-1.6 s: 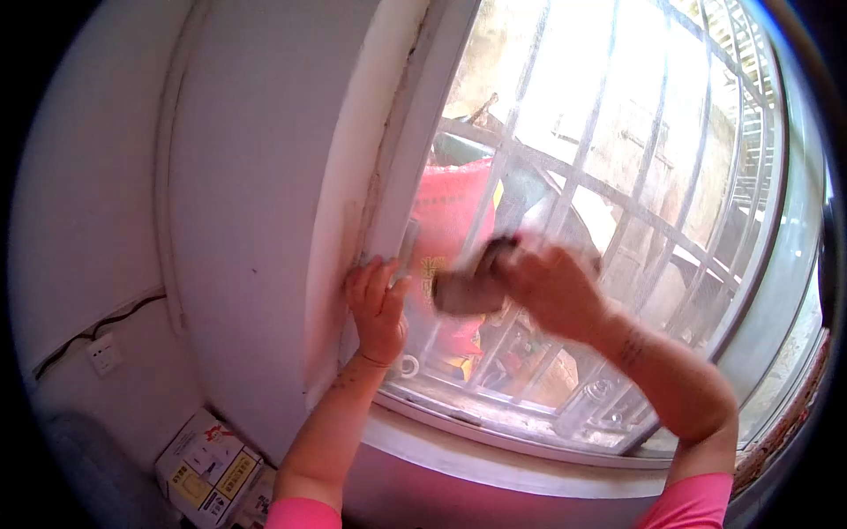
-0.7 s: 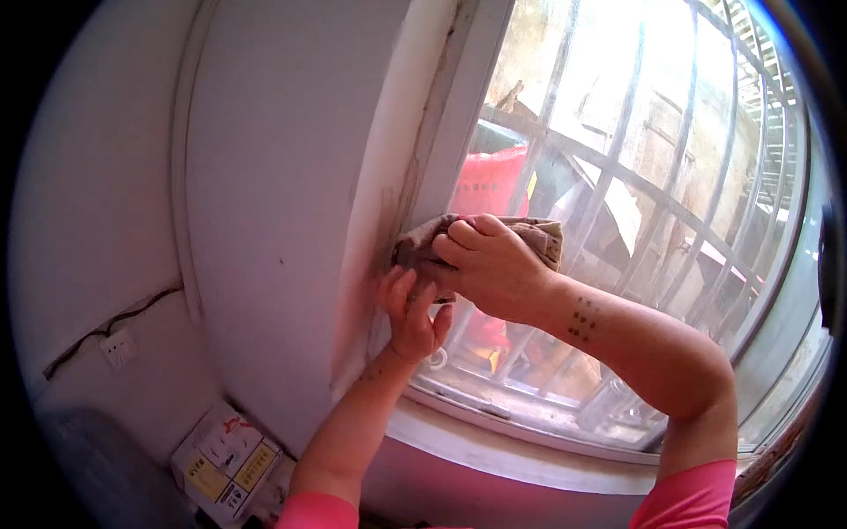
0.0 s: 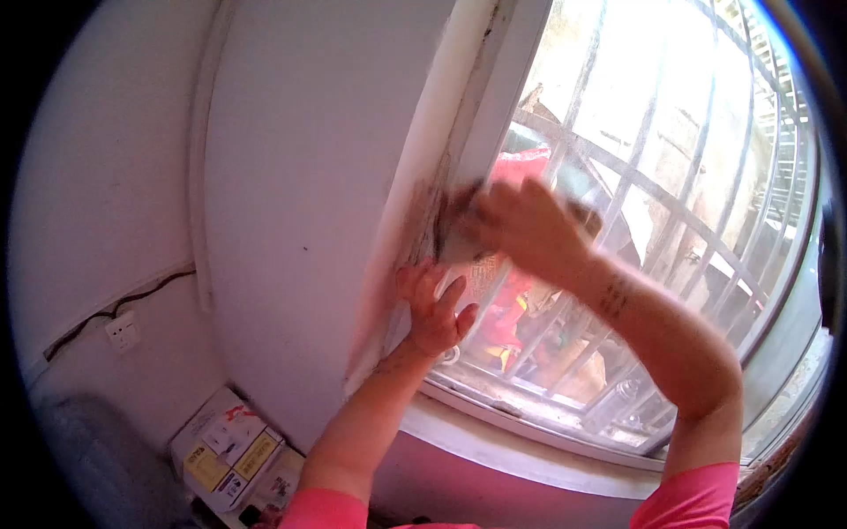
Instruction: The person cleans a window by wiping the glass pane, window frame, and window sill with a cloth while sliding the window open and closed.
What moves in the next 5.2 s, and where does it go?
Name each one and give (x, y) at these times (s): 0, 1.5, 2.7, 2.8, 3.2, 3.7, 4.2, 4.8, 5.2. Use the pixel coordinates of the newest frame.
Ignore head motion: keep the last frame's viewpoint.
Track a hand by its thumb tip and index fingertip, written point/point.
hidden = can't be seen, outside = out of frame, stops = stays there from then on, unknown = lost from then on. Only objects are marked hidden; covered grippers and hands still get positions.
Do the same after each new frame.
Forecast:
brown cleaning cloth with pink patch: (479, 218) (475, 333) (459, 380) (429, 385) (490, 411) (595, 443) (683, 438) (589, 439) (601, 447)
left hand: (476, 308)/(463, 279) (389, 351)/(388, 325) (455, 254)/(465, 235) (466, 253)/(478, 235) (461, 252)/(475, 238) stops
right hand: (499, 229)/(472, 219) (494, 347)/(472, 330) (469, 401)/(470, 387) (436, 410)/(435, 394) (494, 430)/(496, 413) (609, 460)/(605, 444) (682, 448)/(691, 430) (599, 452)/(595, 441) (609, 459)/(607, 452)

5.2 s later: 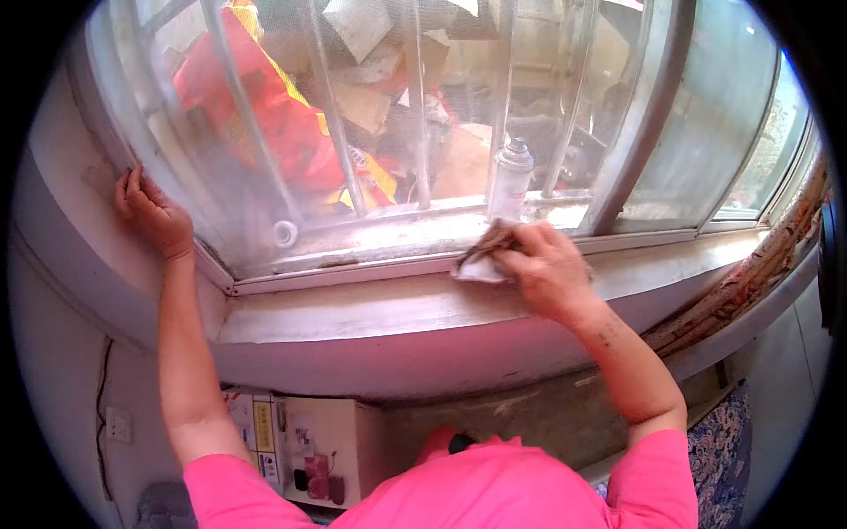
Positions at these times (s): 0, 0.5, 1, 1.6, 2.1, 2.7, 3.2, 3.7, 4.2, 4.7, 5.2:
brown cleaning cloth with pink patch: (492, 254) (671, 189) (691, 162) (684, 223) (679, 273) (693, 283) (652, 67) (631, 33) outside (591, 21) (449, 122)
right hand: (516, 267)/(507, 258) (670, 200)/(676, 180) (683, 172)/(690, 147) (721, 209)/(688, 177) (738, 262)/(711, 216) (704, 300)/(720, 237) (622, 101)/(641, 75) (619, 74)/(626, 39) (655, 29)/outside (619, 43)/(614, 17) (472, 137)/(444, 138)

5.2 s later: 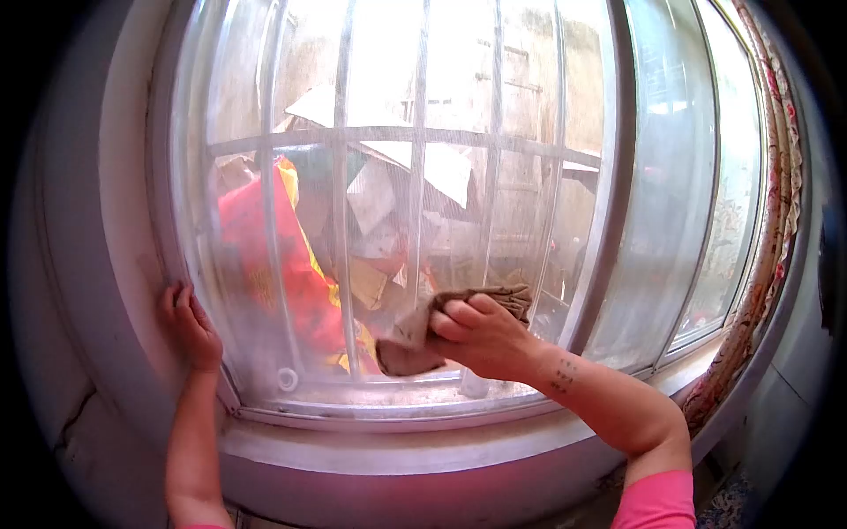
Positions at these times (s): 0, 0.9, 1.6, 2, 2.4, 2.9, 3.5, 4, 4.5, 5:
brown cleaning cloth with pink patch: (437, 328) (343, 297) (623, 97) (570, 280) (317, 364) (593, 282) (406, 14) (285, 278) outside (239, 147)
right hand: (451, 339)/(432, 339) (359, 317)/(343, 309) (628, 122)/(620, 99) (577, 298)/(570, 270) (330, 384)/(311, 379) (594, 297)/(594, 281) outside (315, 273)/(315, 263) (315, 19)/(317, 9) (269, 140)/(261, 139)

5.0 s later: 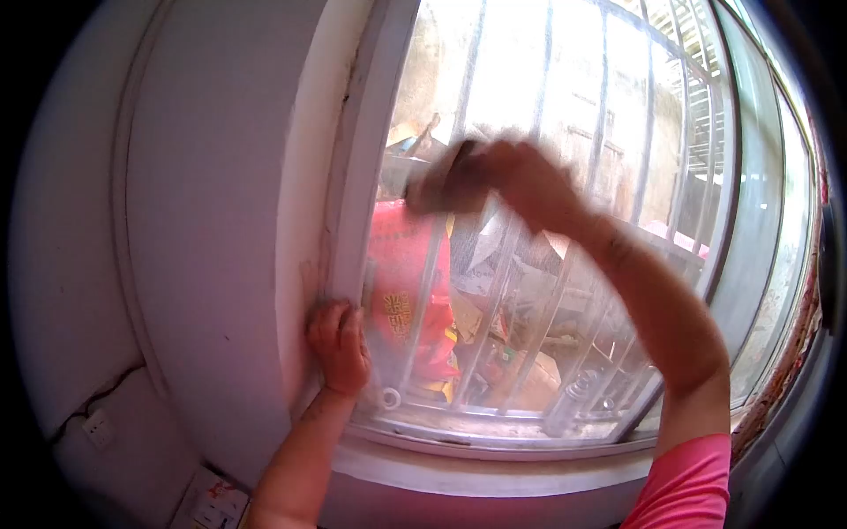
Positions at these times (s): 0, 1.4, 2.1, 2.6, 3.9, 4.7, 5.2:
brown cleaning cloth with pink patch: (457, 181) outside (545, 62) (429, 213) (730, 301) (632, 376) (696, 279)
left hand: (358, 324)/(357, 310) (361, 330)/(364, 315) (360, 329)/(363, 313) (359, 328)/(361, 311) (359, 322)/(361, 306) (349, 318)/(345, 304) (394, 329)/(385, 317)
right hand: (495, 189)/(485, 183) (496, 33)/(477, 14) (575, 107)/(552, 71) (478, 254)/(461, 238) (713, 323)/(722, 306) (632, 397)/(633, 375) (673, 319)/(682, 298)

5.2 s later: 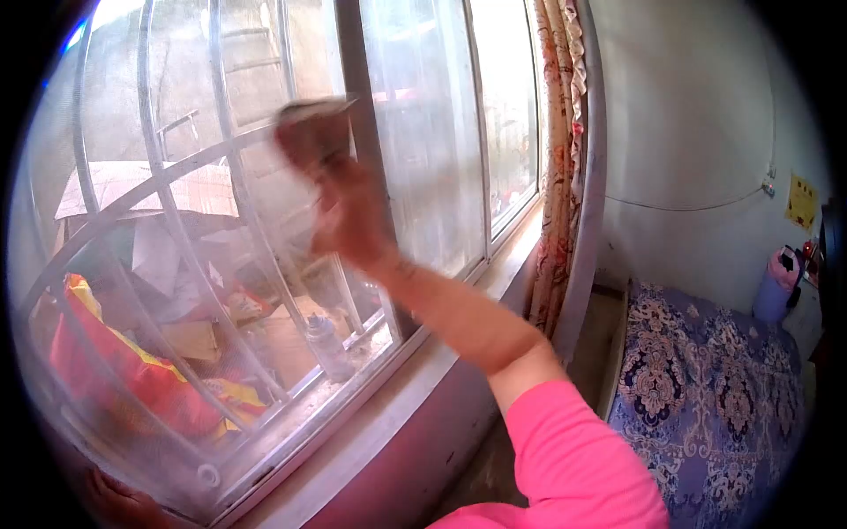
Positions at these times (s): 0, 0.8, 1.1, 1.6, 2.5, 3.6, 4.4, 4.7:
brown cleaning cloth with pink patch: (318, 139) (122, 164) (149, 323) outside (183, 102) (264, 419) (310, 426) (426, 308)
right hand: (318, 205)/(311, 174) (173, 205)/(151, 193) (183, 313)/(162, 313) outside (209, 181)/(190, 126) (280, 433)/(259, 419) (322, 428)/(322, 426) (429, 297)/(426, 288)

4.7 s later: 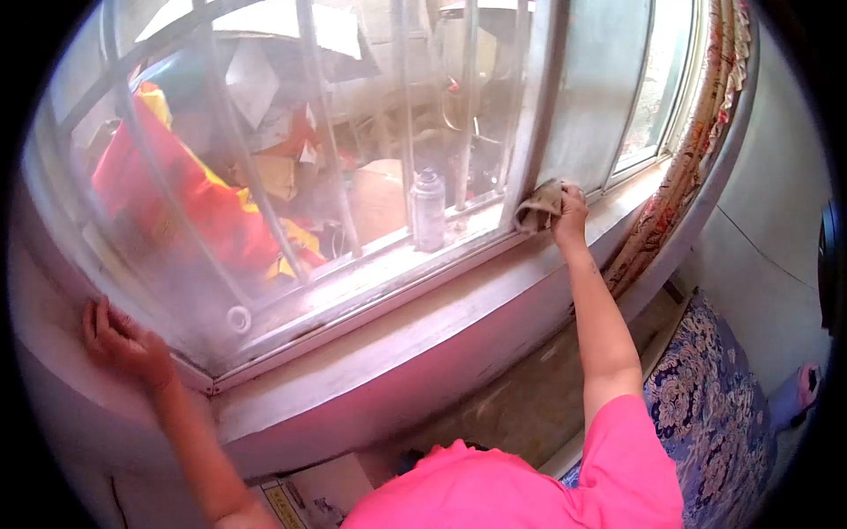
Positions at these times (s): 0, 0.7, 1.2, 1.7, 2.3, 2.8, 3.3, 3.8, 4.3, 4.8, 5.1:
brown cleaning cloth with pink patch: (543, 208) (608, 179) (607, 85) (448, 22) (131, 295) (550, 198) (568, 264) (450, 355) (430, 384) (409, 382) (384, 388)
left hand: (111, 309)/(99, 297) (107, 310)/(95, 300) (108, 312)/(94, 304) (108, 315)/(99, 303) (122, 312)/(95, 308) (109, 315)/(95, 305) (109, 313)/(94, 303) (410, 365)/(431, 356) (376, 388)/(401, 379) (382, 398)/(380, 373) (362, 400)/(345, 369)
right hand: (550, 198)/(550, 188) (597, 181)/(600, 177) (594, 91)/(601, 82) (422, 86)/(427, 46) (171, 307)/(150, 291) (573, 196)/(561, 171) (592, 258)/(590, 217) (473, 358)/(459, 311) (450, 375)/(431, 336) (426, 383)/(408, 331) (432, 367)/(425, 313)

